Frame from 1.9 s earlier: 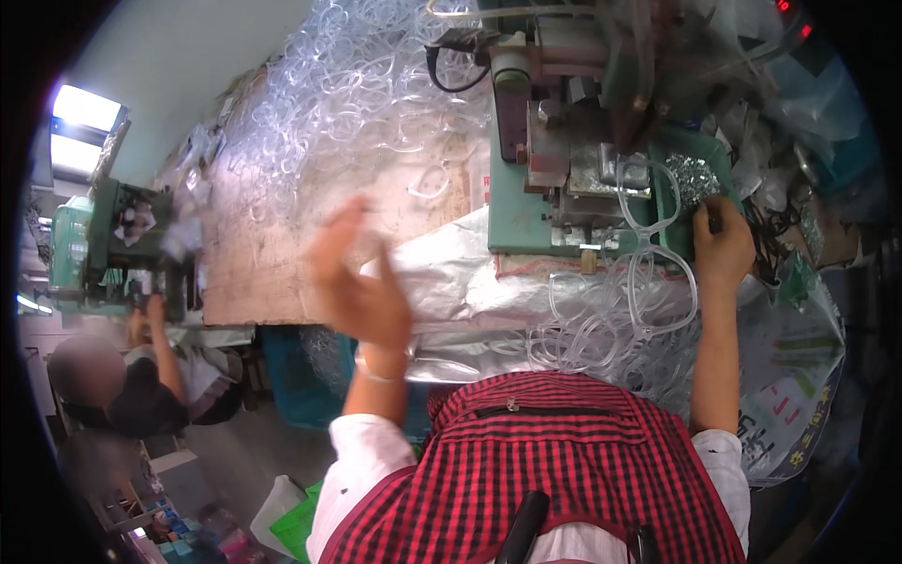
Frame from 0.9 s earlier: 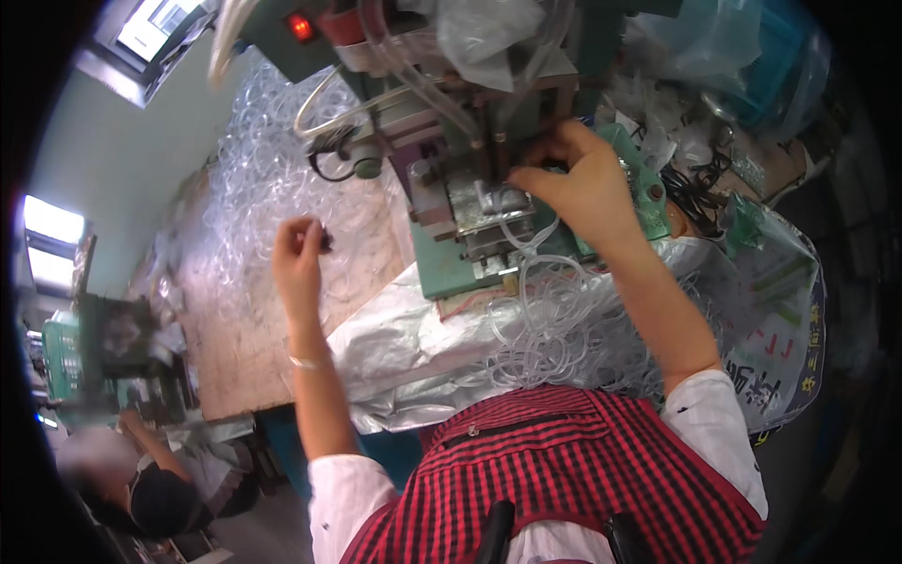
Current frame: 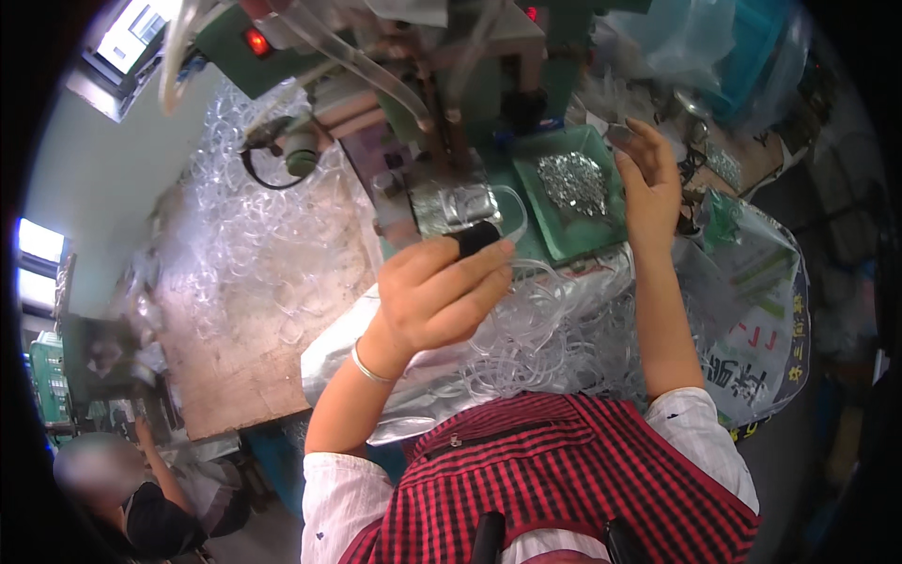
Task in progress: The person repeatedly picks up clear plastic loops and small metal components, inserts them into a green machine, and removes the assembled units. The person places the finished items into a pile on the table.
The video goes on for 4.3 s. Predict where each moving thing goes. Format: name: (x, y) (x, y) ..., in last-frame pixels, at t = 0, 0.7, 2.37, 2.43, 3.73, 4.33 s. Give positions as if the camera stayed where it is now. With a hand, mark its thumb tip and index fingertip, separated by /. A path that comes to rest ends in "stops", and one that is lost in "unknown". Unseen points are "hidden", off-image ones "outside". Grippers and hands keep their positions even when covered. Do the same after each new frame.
clear plastic eyeglass frame: (513, 251) (487, 268) (487, 268) (487, 268) hidden hidden
clear plastic eyeglass frame: hidden hidden (317, 146) (315, 146) (498, 236) (512, 206)
bunch of clear eyeglass frames: (550, 345) (550, 345) (550, 345) (550, 345) (550, 345) (662, 351)
left hand: (491, 271)/(498, 270) (301, 299)/(290, 286) (303, 176)/(275, 170) (302, 176)/(276, 171) (484, 268)/(489, 266) (656, 378)/(639, 324)
right hand: (603, 164)/(616, 129) (600, 208)/(601, 200) (462, 185)/(471, 127) (462, 182)/(470, 127) (587, 215)/(584, 204) (597, 192)/(592, 175)

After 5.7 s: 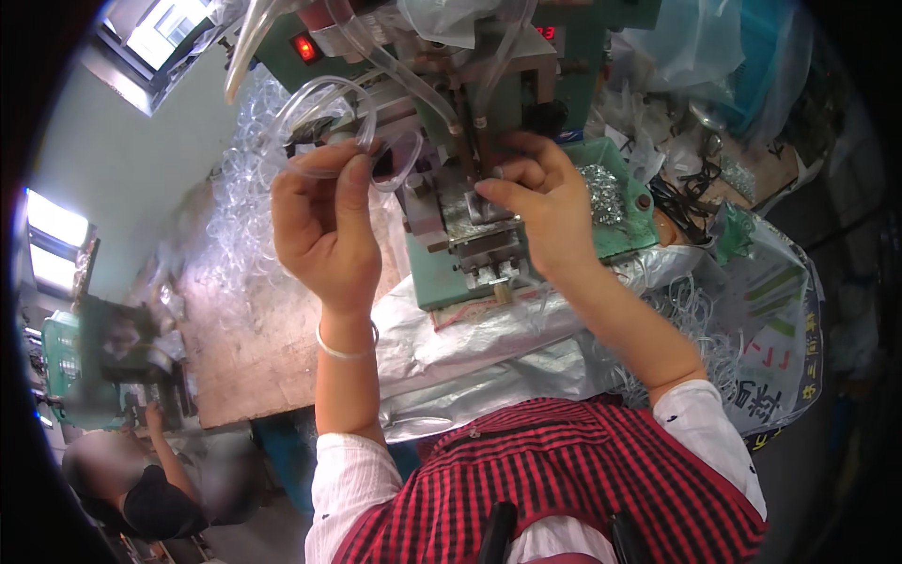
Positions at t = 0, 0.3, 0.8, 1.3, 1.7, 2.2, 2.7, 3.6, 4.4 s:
clear plastic eyeglass frame: (361, 138) (504, 321) (722, 284) (754, 259) (765, 249) (491, 358) (528, 251) (527, 259) (527, 259)
large printed woven sack: (761, 324) (761, 324) (761, 324) (780, 353) (783, 323) (766, 316) stops
left hand: (357, 169)/(342, 162) (507, 285)/(508, 270) (718, 278)/(729, 238) (748, 247)/(744, 243) (758, 248)/(746, 230) (492, 375)/(487, 379) (512, 270)/(520, 268) (328, 312)/(335, 312) (309, 239)/(319, 232)
right hand: (487, 191)/(498, 142) (604, 330)/(609, 306) (735, 338)/(743, 321) (836, 351)/(832, 348) (847, 285)/(858, 276) (579, 226)/(572, 213) (621, 175)/(623, 160) (604, 198)/(602, 187) (577, 212)/(574, 187)

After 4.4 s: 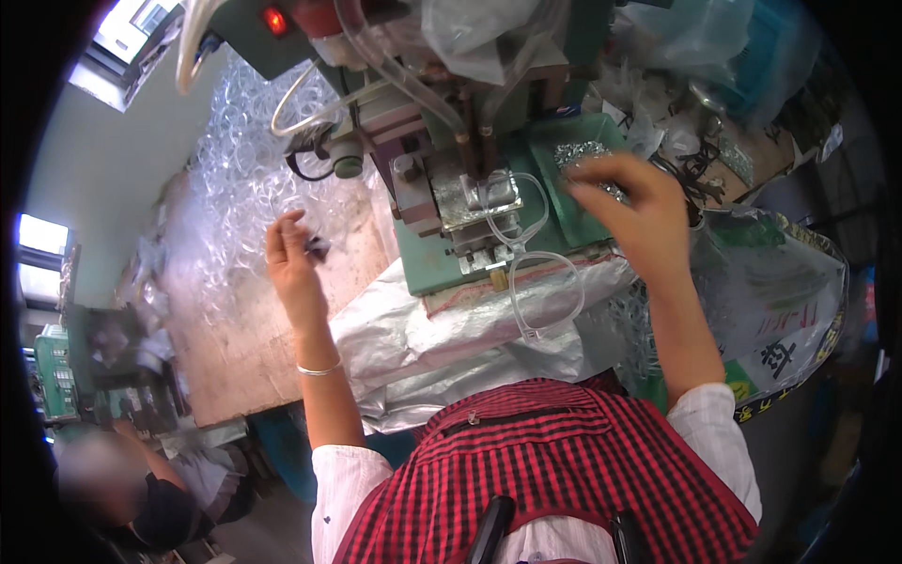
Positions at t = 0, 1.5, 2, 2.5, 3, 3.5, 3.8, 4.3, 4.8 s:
clear plastic eyeglass frame: (310, 228) (531, 244) (528, 246) (528, 246) (528, 246) (528, 246) hidden hidden hidden
clear plastic eyeglass frame: hidden hidden hidden hidden hidden (318, 130) (344, 134) (531, 239) (551, 240)
left hand: (288, 228)/(298, 219) (510, 262)/(516, 259) (375, 134)/(360, 125) (283, 229)/(280, 228) (324, 232)/(322, 231) (322, 157)/(289, 155) (337, 176)/(304, 168) (510, 256)/(518, 257) (419, 255)/(400, 239)
right hand: (579, 194)/(576, 166) (605, 203)/(607, 187) (593, 159)/(592, 146) (672, 233)/(673, 223) (507, 155)/(512, 123) (478, 170)/(491, 121) (502, 178)/(511, 128) (622, 172)/(620, 153) (597, 200)/(601, 194)

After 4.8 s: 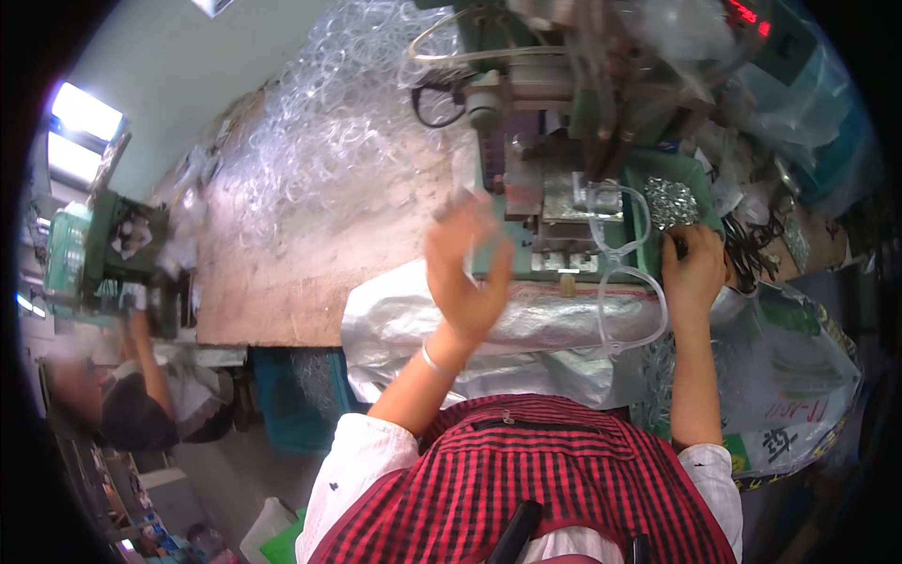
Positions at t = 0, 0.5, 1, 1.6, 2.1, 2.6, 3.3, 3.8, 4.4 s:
clear plastic eyeglass frame: hidden hidden hidden (361, 164) (492, 86) (622, 260) stops
left hand: (502, 237)/(492, 214) (438, 141)/(419, 139) (374, 160)/(379, 151) (332, 154)/(337, 152) (480, 104)/(456, 90) (597, 273)/(607, 274) (454, 153)/(445, 130) (419, 105)/(419, 110) (386, 220)/(389, 214)
right hand: (670, 238)/(675, 234) (696, 228)/(699, 217) (695, 248)/(694, 236) (594, 176)/(617, 128) (596, 171)/(619, 133) (697, 242)/(694, 217) (682, 229)/(683, 216) (691, 243)/(694, 233) (614, 176)/(631, 136)

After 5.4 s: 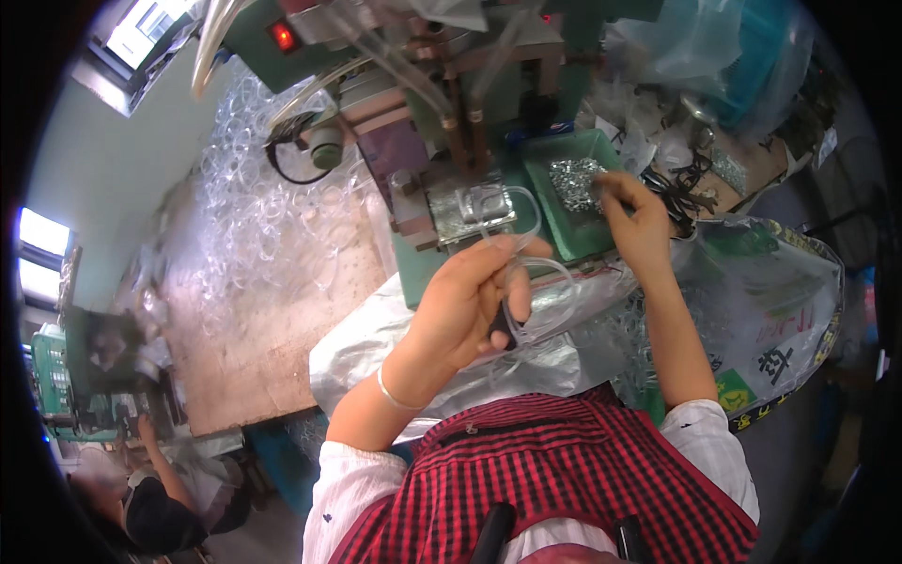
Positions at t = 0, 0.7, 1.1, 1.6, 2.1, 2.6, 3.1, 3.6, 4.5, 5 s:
clear plastic eyeglass frame: hidden hidden hidden (303, 257) (292, 236) (532, 256) (523, 256) (523, 256) (523, 256) hidden
clear plastic eyeglass frame: hidden hidden hidden hidden hidden hidden hidden hidden (289, 249) (229, 374)
left hand: (502, 233)/(546, 250) (347, 320)/(337, 300) (336, 241)/(331, 238) (284, 237)/(290, 237) (280, 255)/(261, 240) (503, 271)/(512, 269) (493, 325)/(490, 310) (285, 264)/(270, 267) (273, 261)/(279, 246) (227, 334)/(233, 351)
right hand: (606, 197)/(599, 179) (610, 209)/(608, 199) (593, 194)/(592, 184) (539, 178)/(533, 147) (488, 181)/(496, 133) (610, 154)/(623, 118) (591, 211)/(591, 200) (569, 179)/(566, 170) (501, 188)/(514, 137) (482, 190)/(499, 136)

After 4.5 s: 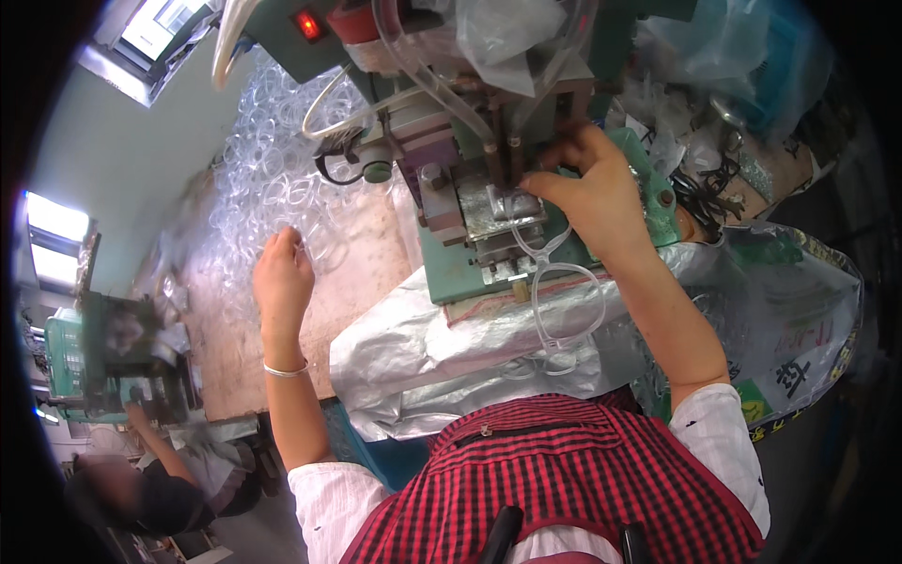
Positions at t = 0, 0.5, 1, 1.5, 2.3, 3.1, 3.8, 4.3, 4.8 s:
clear plastic eyeglass frame: (310, 243) (245, 369) (457, 146) (546, 247) (550, 259) (550, 259) hidden hidden hidden
clear plastic eyeglass frame: hidden hidden (337, 152) (529, 292) (544, 273) (418, 473) (315, 124) (550, 257) (556, 252)
left hand: (293, 254)/(300, 239) (244, 329)/(250, 346) (373, 181)/(354, 180) (537, 271)/(533, 273) (559, 301)/(529, 266) (432, 457)/(453, 449) (321, 129)/(310, 111) (522, 239)/(557, 264) (509, 301)/(524, 305)
right hand: (527, 185)/(540, 132) (508, 187)/(525, 131) (523, 191)/(538, 141) (634, 177)/(627, 160) (616, 215)/(619, 206) (628, 216)/(623, 199) (502, 182)/(516, 127) (643, 175)/(653, 141) (629, 219)/(630, 209)

